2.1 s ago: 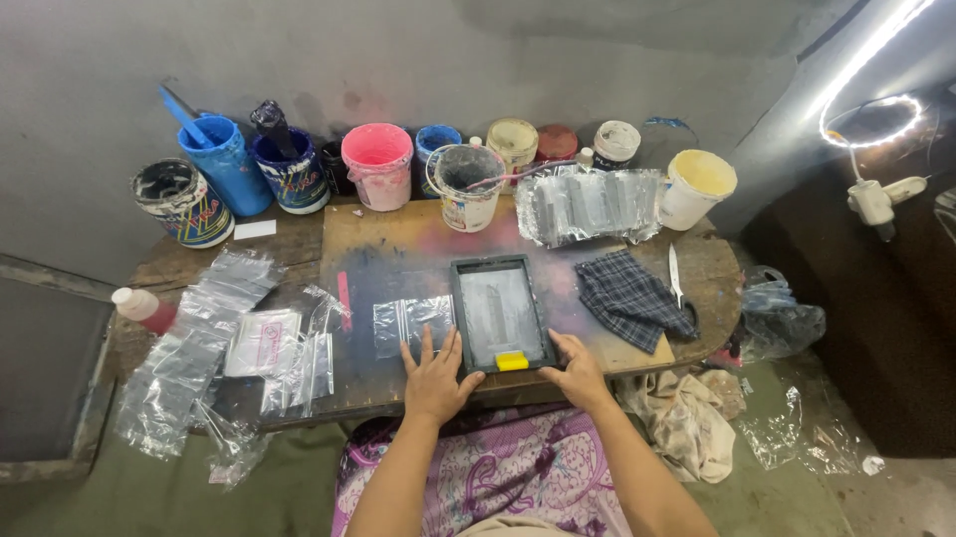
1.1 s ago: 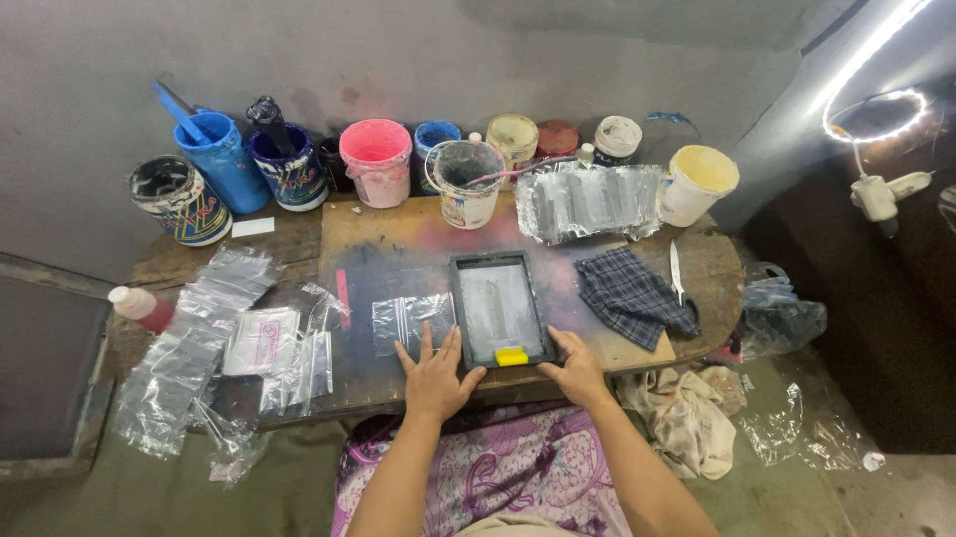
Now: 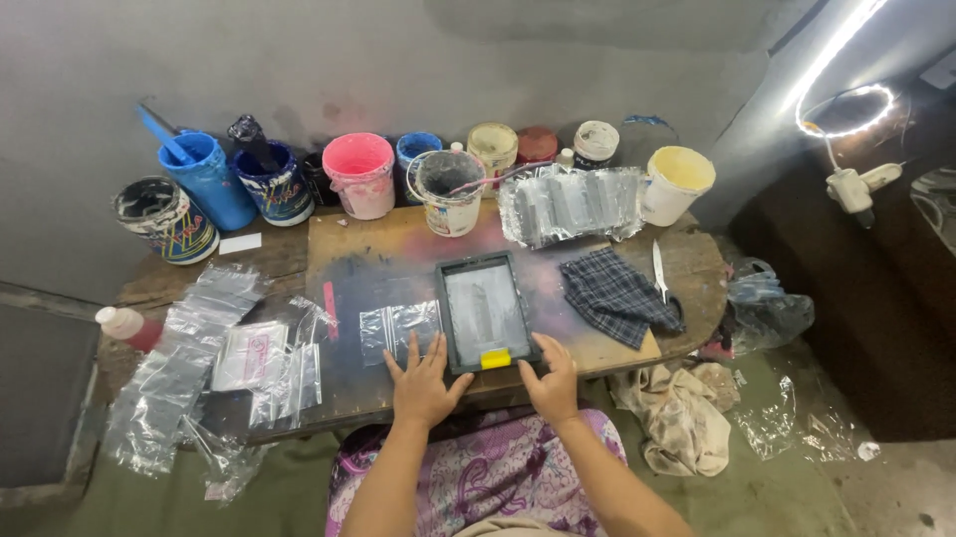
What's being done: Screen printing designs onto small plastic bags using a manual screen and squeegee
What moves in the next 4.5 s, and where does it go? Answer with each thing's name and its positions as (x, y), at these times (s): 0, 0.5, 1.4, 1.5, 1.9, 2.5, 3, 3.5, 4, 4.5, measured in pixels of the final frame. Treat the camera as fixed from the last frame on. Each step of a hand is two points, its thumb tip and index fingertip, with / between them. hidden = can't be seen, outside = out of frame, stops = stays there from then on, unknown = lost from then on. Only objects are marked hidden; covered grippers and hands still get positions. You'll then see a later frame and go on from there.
left hand: (474, 373)/(445, 338) (473, 372)/(444, 336) (461, 351)/(433, 327) (457, 344)/(430, 325) (454, 340)/(440, 331) (442, 339)/(428, 332) stops
right hand: (521, 361)/(531, 335) (515, 367)/(521, 347) (532, 339)/(546, 339) stops

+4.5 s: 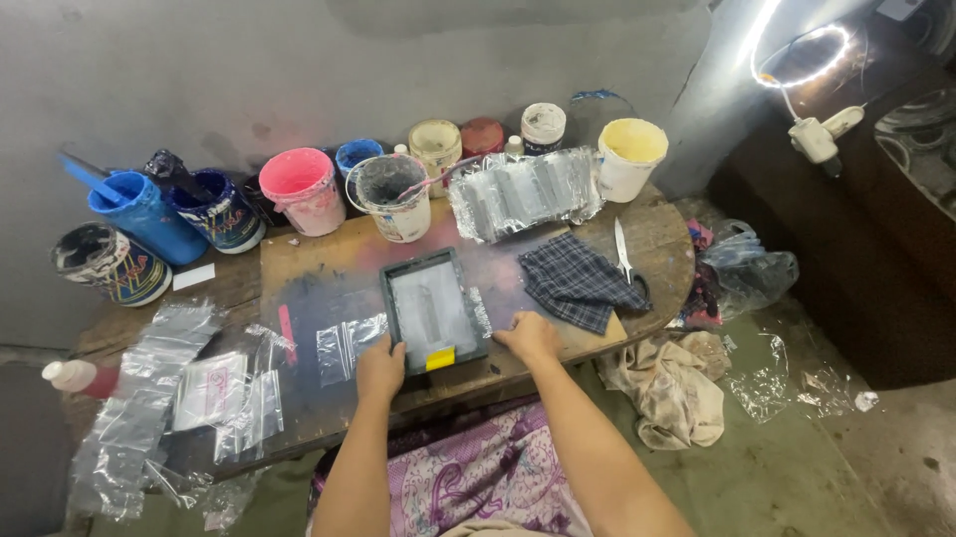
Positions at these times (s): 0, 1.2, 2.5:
dark screen printing frame with yellow squeegee: (433, 310) (428, 313) (406, 319)
left hand: (399, 344)/(386, 337) (376, 359)/(371, 339) (363, 359)/(367, 347)
right hand: (496, 336)/(508, 335) (490, 334)/(509, 335) (454, 348)/(459, 357)

